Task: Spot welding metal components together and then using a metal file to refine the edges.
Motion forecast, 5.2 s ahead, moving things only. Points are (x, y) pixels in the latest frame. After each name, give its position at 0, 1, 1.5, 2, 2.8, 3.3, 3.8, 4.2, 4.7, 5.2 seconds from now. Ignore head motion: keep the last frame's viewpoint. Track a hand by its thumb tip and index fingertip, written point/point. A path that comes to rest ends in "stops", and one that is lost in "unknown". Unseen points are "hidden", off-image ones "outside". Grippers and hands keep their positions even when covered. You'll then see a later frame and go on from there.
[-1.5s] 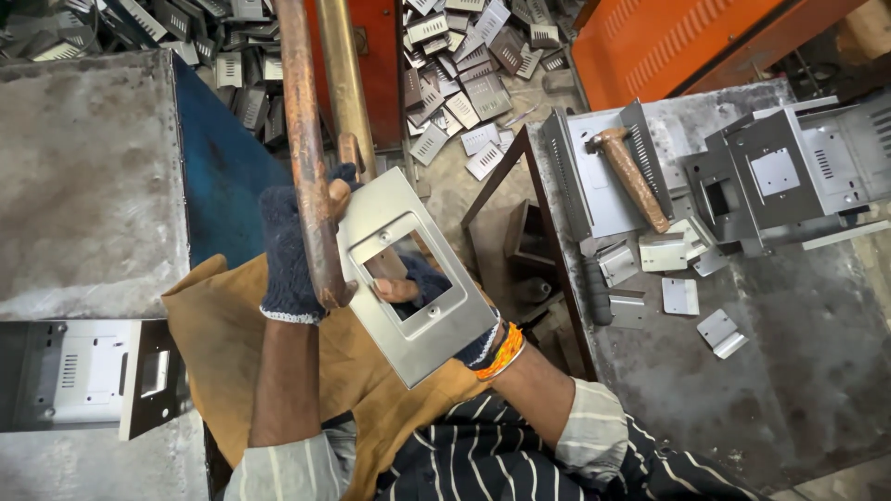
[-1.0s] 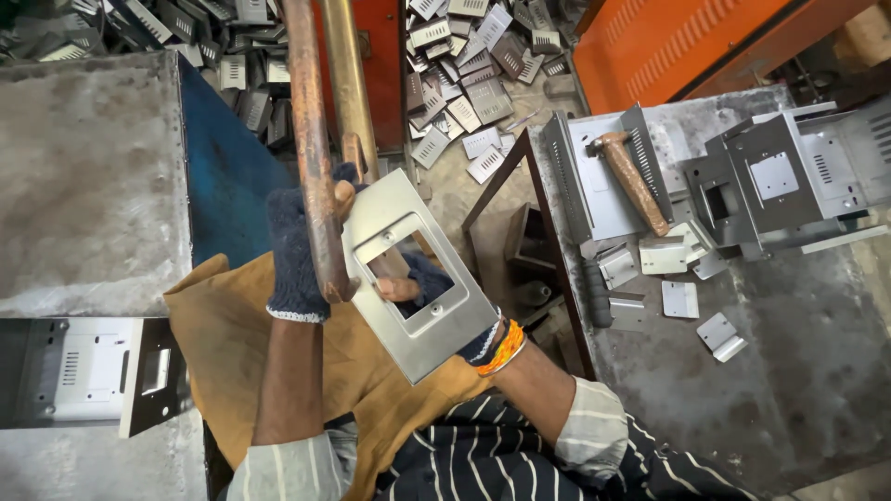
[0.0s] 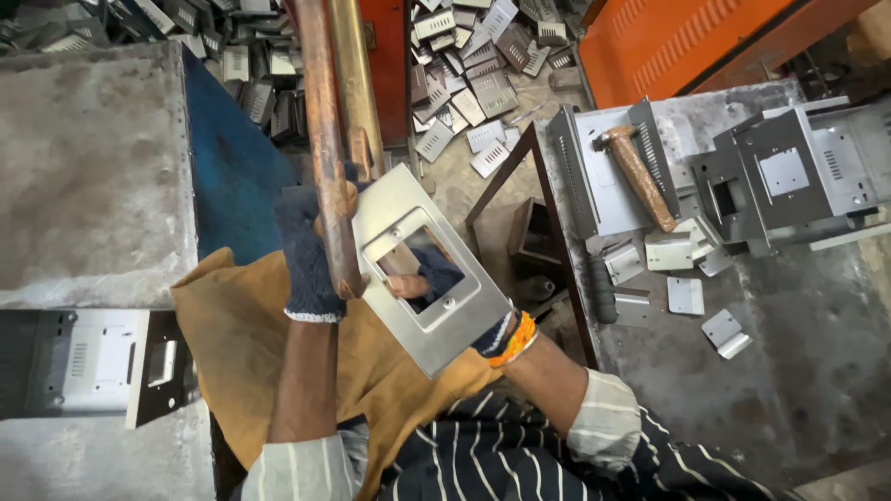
metal enclosure with rectangular window: (422, 270) (389, 231) (373, 217) (367, 227) (391, 260) (416, 372) (30, 392) (29, 371) (100, 356) (100, 356)
metal enclosure with rectangular window: (814, 167) (814, 167) (814, 167) (814, 167) (814, 167) (814, 167) (814, 167) (814, 167) (814, 167) (877, 127)
small bent metal bracket: (400, 263) (393, 239) (391, 239) (389, 238) (412, 245) (434, 353) (162, 392) (111, 349) hidden hidden
left hand: (341, 207)/(339, 209) (288, 170)/(302, 211) (279, 163)/(290, 206) (284, 175)/(296, 219) (281, 257)/(317, 223) (306, 335)/(355, 303) outside/(89, 449) (0, 433)/(61, 397) (366, 282)/(369, 282) (526, 251)/(531, 250)
right hand: (394, 287)/(392, 285) (433, 236)/(432, 232) (426, 226)/(421, 214) (433, 233)/(442, 220) (459, 259)/(463, 229) (496, 321)/(501, 310) (287, 407)/(287, 349) (346, 376)/(348, 350) (443, 280)/(451, 272) (758, 190)/(834, 172)

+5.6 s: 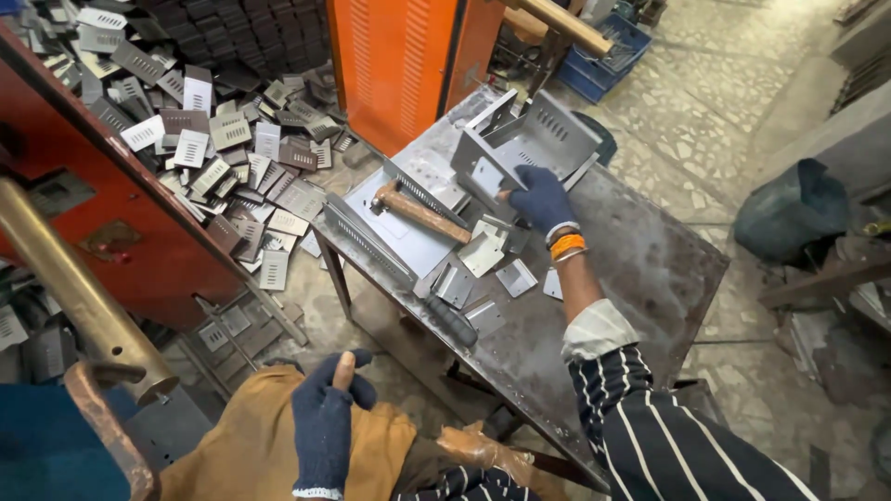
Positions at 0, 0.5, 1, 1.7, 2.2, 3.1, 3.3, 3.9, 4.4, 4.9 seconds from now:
metal enclosure with rectangular window: (526, 153) (408, 350) outside outside outside (170, 487) outside outside outside outside
small bent metal bracket: hidden hidden hidden hidden hidden (448, 276) (454, 270) (400, 267) (346, 308) (249, 442)
left hand: (348, 358)/(367, 361) (303, 364)/(327, 327) outside outside (48, 466)/(52, 466) (20, 471)/(9, 444) outside/(10, 492) (24, 475)/(48, 442) (84, 460)/(60, 457) (16, 488)/outside
right hand: (502, 197)/(510, 178) (449, 316)/(452, 290) (277, 456)/(296, 451) (184, 471)/(200, 472) (257, 425)/(257, 426) (450, 291)/(459, 257) (456, 272)/(466, 250) (419, 251)/(415, 254) (351, 295)/(336, 274) (297, 431)/(266, 419)

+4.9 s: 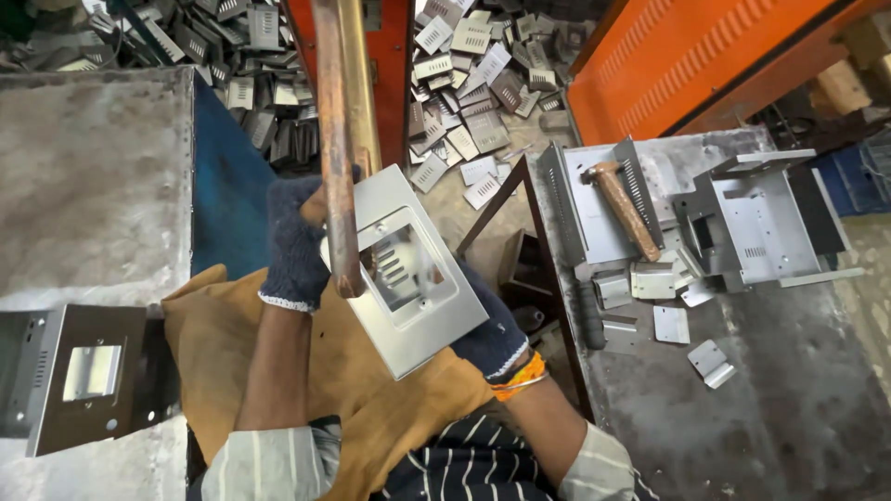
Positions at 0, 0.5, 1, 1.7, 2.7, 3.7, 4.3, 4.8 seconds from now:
metal enclosure with rectangular window: (401, 271) (411, 289) (410, 292) (415, 293) (418, 300) (420, 290) (415, 267) (370, 229)
small bent metal bracket: (425, 271) (399, 279) (394, 284) (395, 283) (399, 292) (398, 284) (402, 275) (385, 247)
left hand: (340, 184)/(331, 218) (361, 212)/(351, 218) (352, 235)/(341, 225) (377, 289)/(345, 213) (349, 243)/(336, 228) (382, 270)/(343, 218) (333, 200)/(337, 219) (261, 181)/(275, 222)
right hand: (461, 289)/(443, 264) (398, 296)/(383, 271) (394, 300)/(378, 274) (390, 302)/(376, 285) (391, 312)/(382, 280) (394, 311)/(388, 295) (479, 261)/(439, 257) (421, 257)/(423, 236)

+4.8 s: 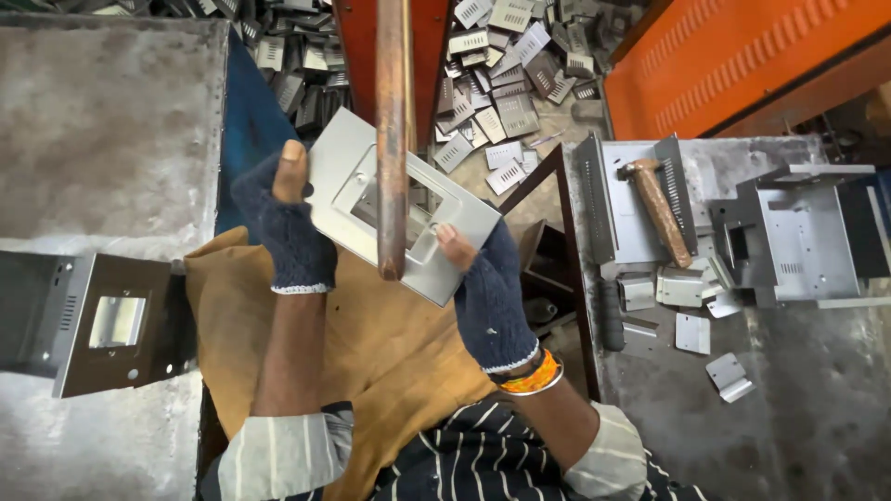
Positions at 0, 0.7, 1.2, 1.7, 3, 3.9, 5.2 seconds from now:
metal enclosure with rectangular window: (400, 206) (418, 217) (446, 219) (451, 251) outside hidden hidden
metal enclosure with rectangular window: (800, 241) (800, 241) (800, 241) (800, 241) (800, 241) (865, 215) (804, 242)
small bent metal bracket: (414, 225) (426, 233) (443, 224) (447, 248) outside hidden hidden
left hand: (292, 144)/(301, 189) (320, 163)/(329, 202) (322, 190)/(327, 169) (317, 233)/(341, 274) outside (604, 258)/(615, 267) (574, 267)/(576, 266)
right hand: (451, 240)/(453, 218) (464, 242)/(466, 218) (504, 232)/(496, 210) (520, 235)/(503, 230) (365, 341)/(358, 308) (727, 238)/(751, 223) (832, 241)/(879, 222)

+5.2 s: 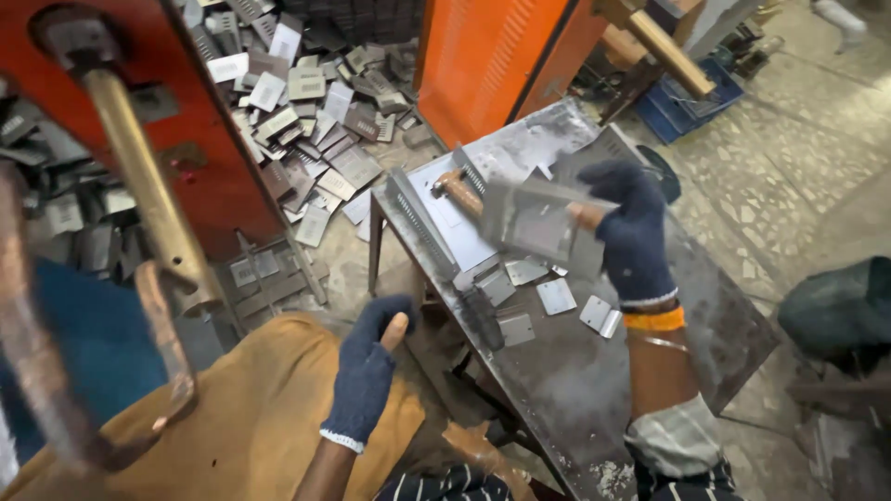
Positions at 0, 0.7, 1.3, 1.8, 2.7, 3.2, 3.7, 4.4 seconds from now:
metal enclosure with rectangular window: (546, 223) outside (169, 399) (179, 395) (199, 380) (105, 438) outside (83, 463)
small bent metal bracket: (526, 270) (526, 270) (526, 270) (524, 260) (511, 247) (403, 259) (252, 387) (209, 406)
left hand: (400, 318)/(409, 311) outside (126, 356)/(88, 335) (185, 420)/(58, 361) (199, 395)/(83, 335) (97, 343)/(82, 340) (67, 343)/(110, 362) (178, 369)/(139, 342)
right hand: (580, 202)/(601, 174) (198, 364)/(201, 355) (351, 302)/(339, 309) (522, 273)/(539, 254) (532, 242)/(521, 248) (411, 277)/(404, 249) (286, 421)/(264, 368) (209, 438)/(194, 402)

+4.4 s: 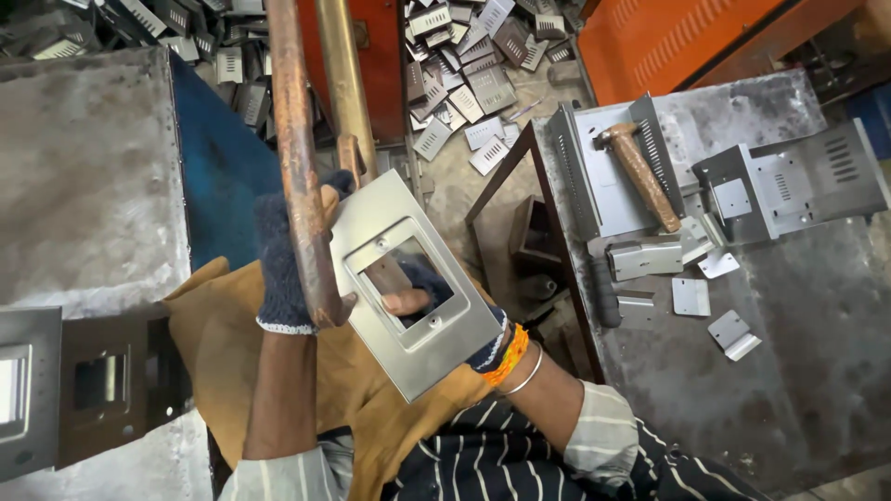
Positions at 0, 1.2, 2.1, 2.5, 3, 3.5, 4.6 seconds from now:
metal enclosure with rectangular window: (411, 284) (411, 282) (410, 284) (415, 285) (413, 292) (414, 268) (348, 231)
left hand: (352, 235)/(328, 200) (349, 242)/(322, 210) (348, 237)/(333, 217) (329, 231)/(312, 219) (354, 252)/(319, 220) (311, 198)/(319, 225) (352, 317)/(356, 263)
right hand: (391, 303)/(374, 267) (406, 306)/(377, 294) (384, 304)/(373, 265) (388, 305)/(372, 270) (387, 310)/(368, 278) (468, 275)/(441, 261) (416, 216)/(401, 210)

